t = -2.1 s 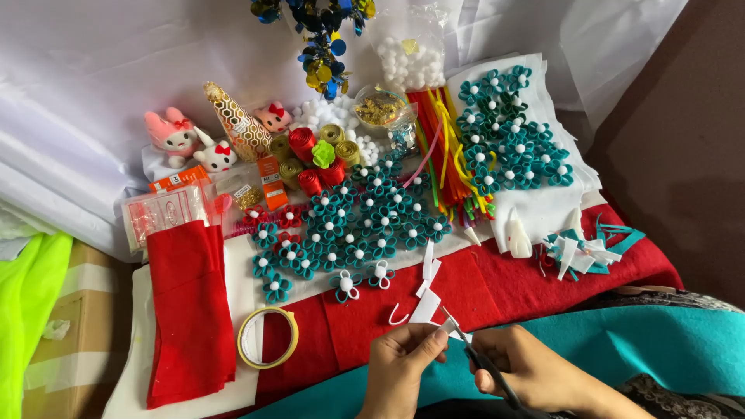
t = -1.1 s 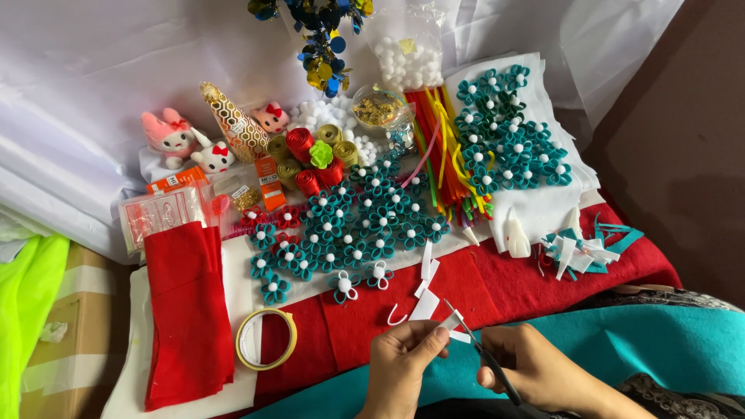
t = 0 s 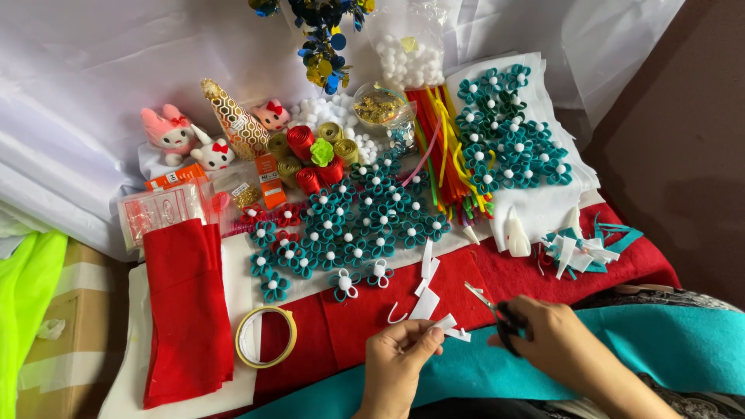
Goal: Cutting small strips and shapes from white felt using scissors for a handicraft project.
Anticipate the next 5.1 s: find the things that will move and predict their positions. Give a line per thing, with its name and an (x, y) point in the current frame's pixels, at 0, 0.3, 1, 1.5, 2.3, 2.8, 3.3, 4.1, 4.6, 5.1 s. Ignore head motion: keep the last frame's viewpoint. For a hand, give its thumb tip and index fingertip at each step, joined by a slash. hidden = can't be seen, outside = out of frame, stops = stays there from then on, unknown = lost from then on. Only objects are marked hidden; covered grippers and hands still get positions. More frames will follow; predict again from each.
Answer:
black-handled scissors: (498, 313) (492, 310) (480, 269) stops
white felt strip: (454, 332) (450, 331) (450, 331) (447, 330) (447, 331) (447, 331) (447, 331) (451, 338) (419, 335) (409, 335)
thin white felt sliver: hidden hidden hidden hidden (416, 330) (382, 304) stops
left hand: (441, 328)/(444, 325) (433, 329)/(435, 323) (430, 326)/(432, 320) (435, 331)/(436, 326) (420, 335)/(418, 329) (378, 315)/(374, 303) (379, 321)/(378, 305) (441, 373)/(440, 379) (421, 326)/(423, 323) (411, 328)/(409, 318)
right hand: (488, 342)/(513, 327) (509, 338)/(503, 291) (476, 320)/(479, 325) (454, 329)/(463, 333) (564, 257)/(560, 245) (458, 302)/(455, 298) (453, 316)/(459, 310) (454, 346)/(457, 344) (416, 367)/(422, 365) (490, 293)/(499, 271)

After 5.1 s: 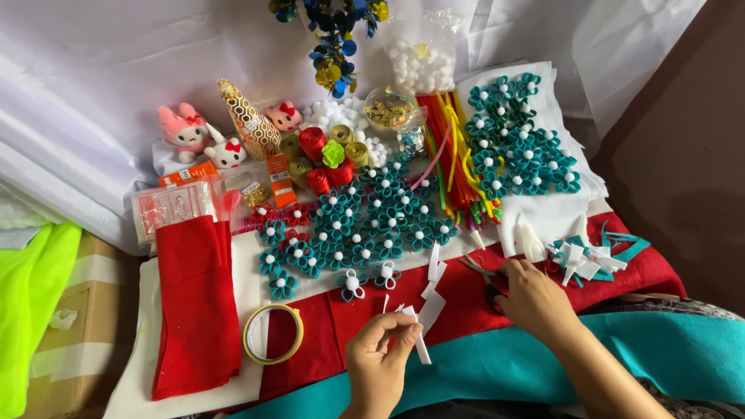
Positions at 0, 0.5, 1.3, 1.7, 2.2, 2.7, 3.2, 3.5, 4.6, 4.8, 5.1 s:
black-handled scissors: (490, 277) (507, 301) (469, 352) (487, 330) (494, 337) (490, 325) (497, 328) (490, 330) (497, 330) (493, 327) (500, 320)
white felt strip: (417, 335) (426, 334) (449, 348) (440, 334) (451, 339) (439, 332) (446, 330) (447, 333) (447, 337) (447, 334) (441, 329)
left hand: (418, 328)/(417, 319) (431, 342)/(413, 303) (452, 350)/(447, 337) (441, 336)/(437, 330) (451, 343)/(443, 343) (439, 338)/(430, 319) (441, 336)/(443, 325) (447, 343)/(443, 323) (445, 346)/(429, 317) (440, 342)/(423, 317) (438, 338)/(423, 315)
right hand: (496, 298)/(505, 276) (515, 327)/(534, 320) (466, 379)/(479, 378) (455, 354)/(466, 336) (457, 349)/(470, 333) (456, 345)/(468, 316) (465, 333)/(478, 320) (458, 338)/(473, 321) (457, 337)/(471, 324) (453, 341)/(470, 324) (463, 348)/(479, 316)

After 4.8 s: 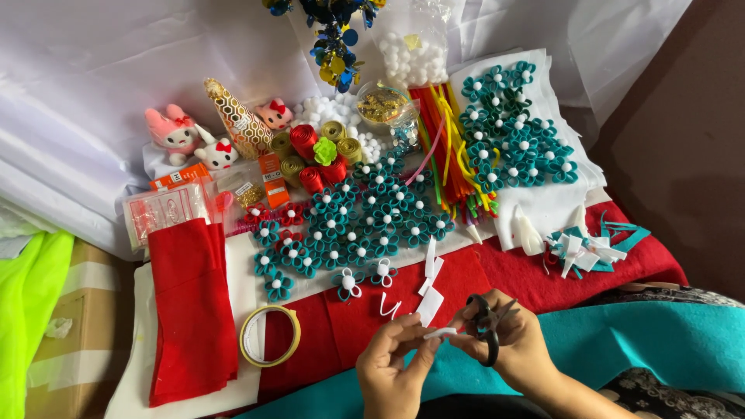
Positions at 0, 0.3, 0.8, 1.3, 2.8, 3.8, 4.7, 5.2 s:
black-handled scissors: (489, 326) (496, 319) (500, 324) (484, 327) (455, 342) (461, 342) (490, 286) (484, 290)
white felt strip: (443, 333) (437, 327) (447, 335) (434, 322) (424, 318) (431, 321) (425, 315) (425, 315)
left hand: (437, 340)/(420, 316) (435, 336)/(419, 314) (449, 344)/(439, 323) (429, 329)/(429, 322) (419, 323)/(419, 319) (427, 324)/(428, 320) (399, 338)/(395, 329) (411, 345)/(405, 340)
right hand: (451, 339)/(468, 321) (461, 346)/(476, 313) (460, 337)/(473, 318) (467, 352)/(463, 337) (453, 375)/(442, 363) (454, 367)/(469, 373) (495, 307)/(503, 271) (445, 334)/(443, 318)

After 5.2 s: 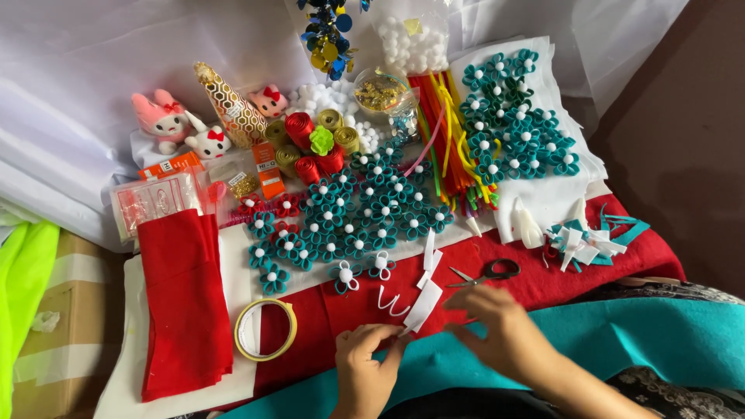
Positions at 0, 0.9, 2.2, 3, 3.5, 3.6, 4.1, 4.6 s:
white felt strip: (423, 308) (409, 320) (414, 323) (414, 315) (403, 338) (403, 337) (409, 319) (407, 319)
thin white felt sliver: (403, 332) (380, 316) hidden hidden hidden hidden hidden hidden
left hand: (409, 338)/(403, 333) (379, 325)/(372, 331) (429, 344)/(415, 343) (408, 332)/(405, 325) (400, 329)/(384, 301) (399, 325)/(391, 313) (408, 327)/(397, 319) (405, 330)/(394, 321)
right hand: (444, 327)/(442, 310) (404, 319)/(403, 316) (420, 330)/(421, 323) (425, 301)/(420, 298) (415, 317)/(410, 307) (415, 317)/(411, 310) (412, 324)/(428, 319) (410, 323)/(423, 322)

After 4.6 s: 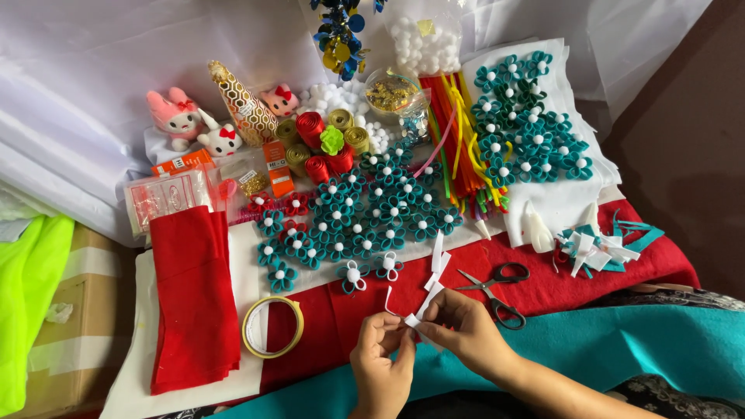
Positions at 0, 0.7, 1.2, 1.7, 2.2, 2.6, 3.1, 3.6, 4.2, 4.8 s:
white felt strip: (413, 321) (413, 320) (416, 321) (410, 321) (427, 316) (415, 320) (422, 325) (431, 313) stops
left hand: (411, 333)/(401, 323) (409, 329)/(409, 310) (415, 328)/(414, 316) (395, 321)/(398, 312) (407, 326)/(404, 316) (406, 325)/(402, 314) (415, 332)/(409, 326) (416, 339)/(419, 341) (426, 340)/(435, 334) (431, 325)/(444, 326)
right hand: (417, 326)/(430, 325) (421, 324)/(414, 323) (420, 326)/(415, 327) (423, 327)/(430, 328) (426, 332)/(426, 308) (427, 326)/(430, 315) (431, 330)/(436, 320) (465, 279)/(448, 288) (443, 314)/(439, 320) (438, 318)/(437, 322)

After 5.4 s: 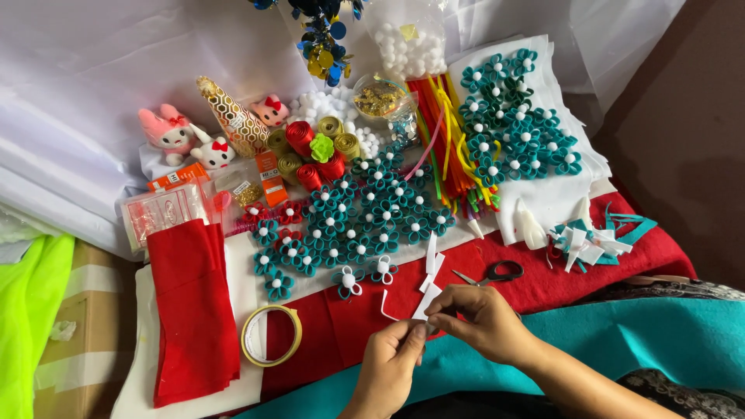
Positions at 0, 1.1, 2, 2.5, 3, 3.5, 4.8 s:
black-handled scissors: (489, 278) (507, 300) (468, 351) (465, 354) (467, 353) (475, 354) (488, 356)
white felt strip: (424, 322) (414, 310) (444, 322) (449, 324) (450, 324) (455, 320) (466, 320)
left hand: (424, 326)/(438, 341) (409, 315)/(420, 313) (438, 324)/(445, 341) (446, 329)/(454, 338) (450, 328)/(456, 342) (453, 323)/(460, 337) (463, 324)/(469, 332)
right hand: (430, 320)/(429, 320) (530, 320)/(518, 277) (478, 365)/(469, 380) (465, 369)/(481, 379) (464, 369)/(484, 375) (466, 370)/(496, 374) (476, 368)/(511, 371)

